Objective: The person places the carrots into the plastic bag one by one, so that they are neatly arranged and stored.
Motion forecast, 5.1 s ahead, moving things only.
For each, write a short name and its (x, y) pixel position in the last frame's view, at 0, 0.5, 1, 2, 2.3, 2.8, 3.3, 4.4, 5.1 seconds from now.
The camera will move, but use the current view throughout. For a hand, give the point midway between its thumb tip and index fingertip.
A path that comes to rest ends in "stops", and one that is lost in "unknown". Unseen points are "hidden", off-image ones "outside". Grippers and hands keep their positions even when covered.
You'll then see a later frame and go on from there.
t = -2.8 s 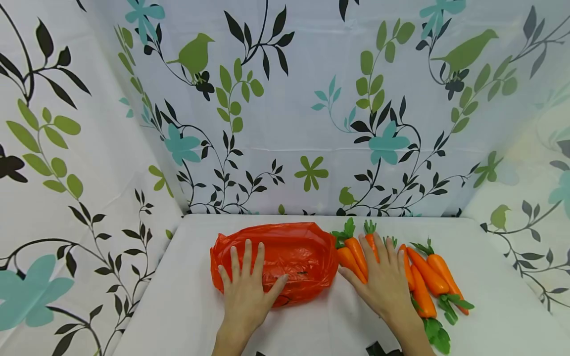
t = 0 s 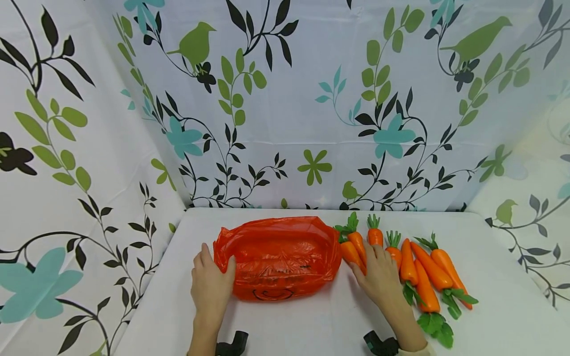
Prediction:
toy carrot with small leaves: (352, 256) (352, 256) (352, 256) (350, 258) (352, 255) (357, 248) (354, 239) (290, 242) (274, 258)
right hand: (353, 252) (352, 256) (350, 262) (348, 266) (352, 262) (355, 255) (354, 247) (295, 248) (278, 261)

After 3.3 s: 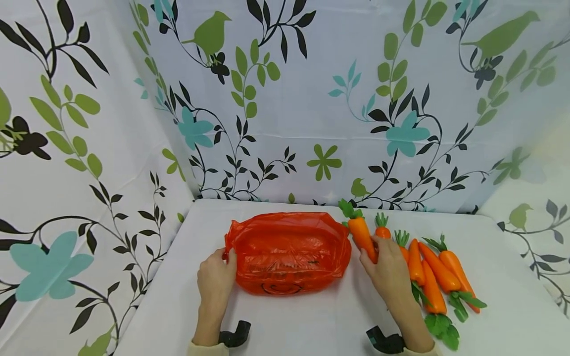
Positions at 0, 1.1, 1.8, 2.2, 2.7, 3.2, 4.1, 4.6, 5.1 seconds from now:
toy carrot with small leaves: (362, 236) (298, 237) (280, 253) (278, 263) (278, 271) stops
right hand: (361, 244) (303, 242) (285, 255) (282, 264) (281, 272) (283, 275) (290, 259) (300, 251) (320, 235)

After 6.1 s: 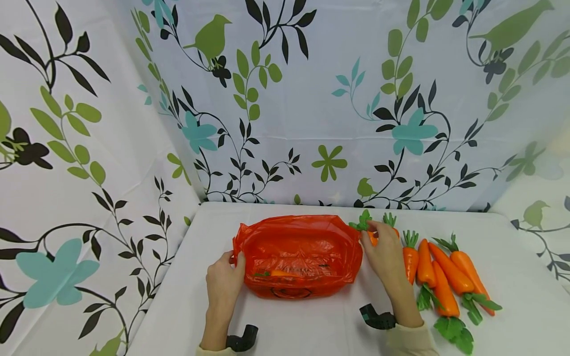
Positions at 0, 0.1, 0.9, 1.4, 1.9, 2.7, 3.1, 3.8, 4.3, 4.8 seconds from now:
right hand: (361, 226) (362, 227) (366, 235) (366, 241) (367, 244) (365, 245) (365, 241) (368, 235) (367, 230) (361, 228)

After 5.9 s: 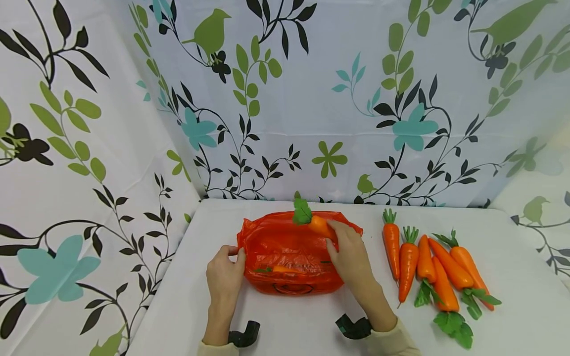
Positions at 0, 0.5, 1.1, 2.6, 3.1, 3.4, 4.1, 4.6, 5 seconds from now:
toy carrot with broad leaves: (322, 227) (303, 237) (297, 253) (288, 263) (288, 263) (296, 264) stops
right hand: (321, 231) (303, 241) (295, 253) (288, 264) (289, 262) (291, 260) (308, 243) (327, 231) (340, 225)

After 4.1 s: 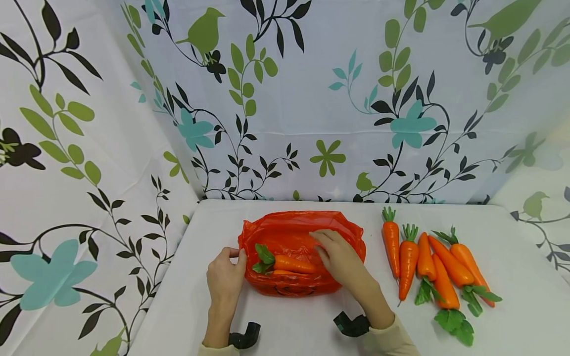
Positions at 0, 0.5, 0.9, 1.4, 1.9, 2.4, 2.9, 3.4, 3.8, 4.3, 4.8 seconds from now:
toy carrot with spiky leaves: (391, 245) (391, 245) (391, 245) (391, 245) (391, 245) (388, 231) (388, 233) (383, 245) (376, 238) (379, 235) (378, 232)
right hand: (307, 243) (326, 230) (339, 224) (361, 218) (372, 219) (378, 224) (380, 229) (379, 232) (377, 233) (369, 236) (373, 234)

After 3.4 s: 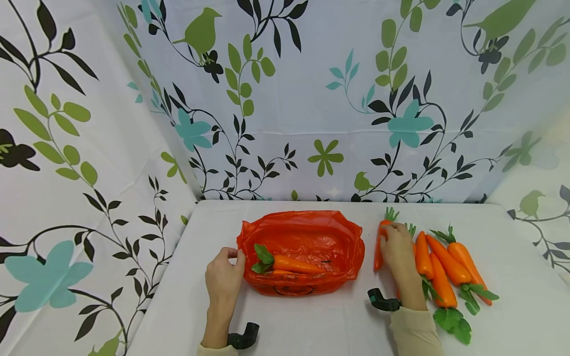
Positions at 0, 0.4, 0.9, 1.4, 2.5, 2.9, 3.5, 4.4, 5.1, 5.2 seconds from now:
toy carrot with spiky leaves: (380, 244) (374, 237) (376, 234) (375, 231) (375, 222) (376, 215) (368, 211) (336, 219) (313, 230) (309, 231)
right hand: (378, 231) (375, 233) (367, 235) (371, 234) (375, 224) (376, 218) (368, 215) (339, 222) (317, 233) (314, 235)

